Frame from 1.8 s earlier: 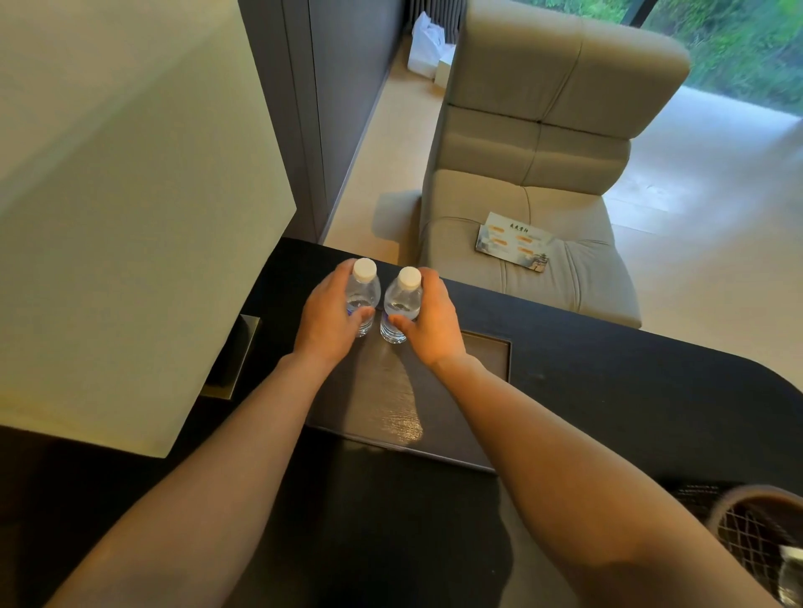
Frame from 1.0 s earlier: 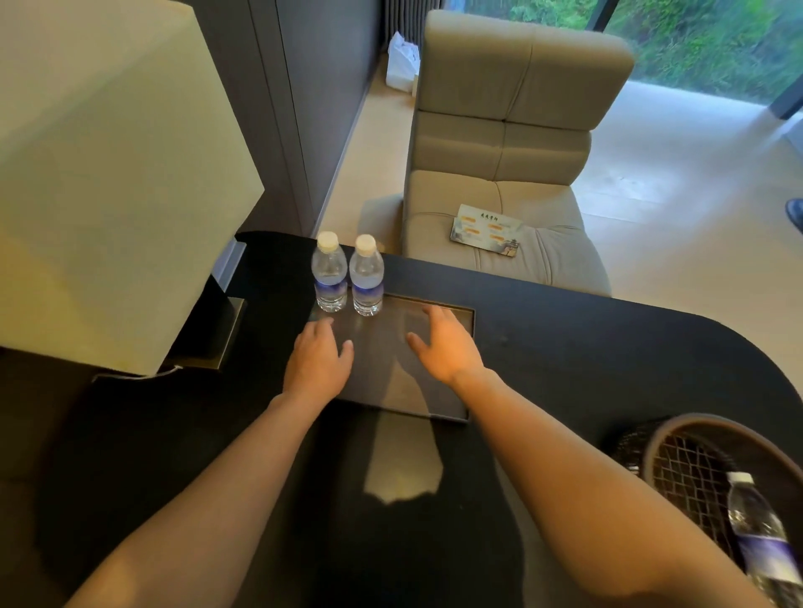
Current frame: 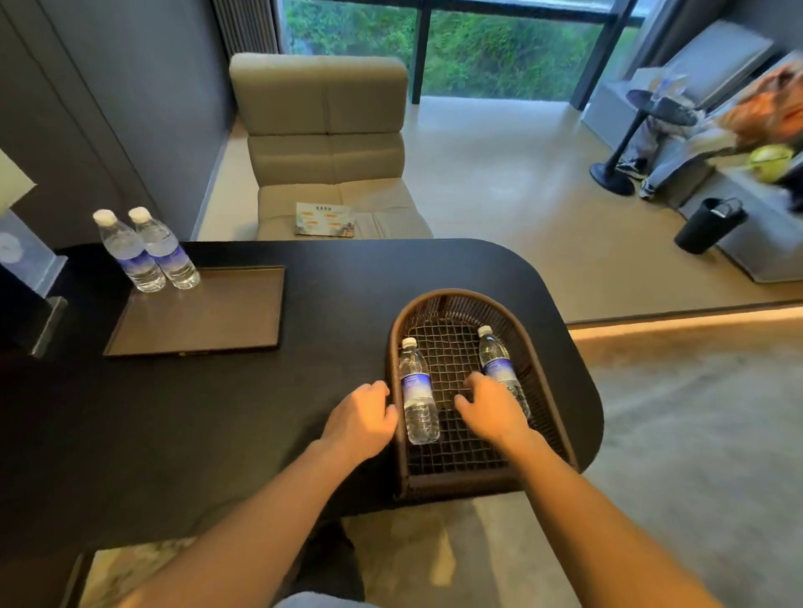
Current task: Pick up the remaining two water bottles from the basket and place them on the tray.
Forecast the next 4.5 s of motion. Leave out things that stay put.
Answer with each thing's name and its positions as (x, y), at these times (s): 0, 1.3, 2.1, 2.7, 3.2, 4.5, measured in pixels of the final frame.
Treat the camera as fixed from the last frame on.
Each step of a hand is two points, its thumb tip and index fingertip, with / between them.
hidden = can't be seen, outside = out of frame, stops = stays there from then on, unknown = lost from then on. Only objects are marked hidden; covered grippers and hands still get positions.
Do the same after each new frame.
clear water bottle with blue label: (418, 392) (439, 385) (448, 384) (297, 347) (141, 311) (103, 264)
clear water bottle with blue label: (502, 374) (467, 370) (485, 366) (348, 331) (194, 298) (133, 261)
left hand: (393, 403)/(389, 406) (453, 373)/(435, 360) (465, 390)/(453, 363) (320, 354)/(299, 314) (162, 317)/(141, 289) (118, 275)/(100, 250)
right hand: (456, 395)/(466, 391) (456, 364)/(464, 359) (471, 373)/(485, 340) (339, 345)/(356, 297) (192, 312)/(211, 278) (132, 276)/(155, 249)

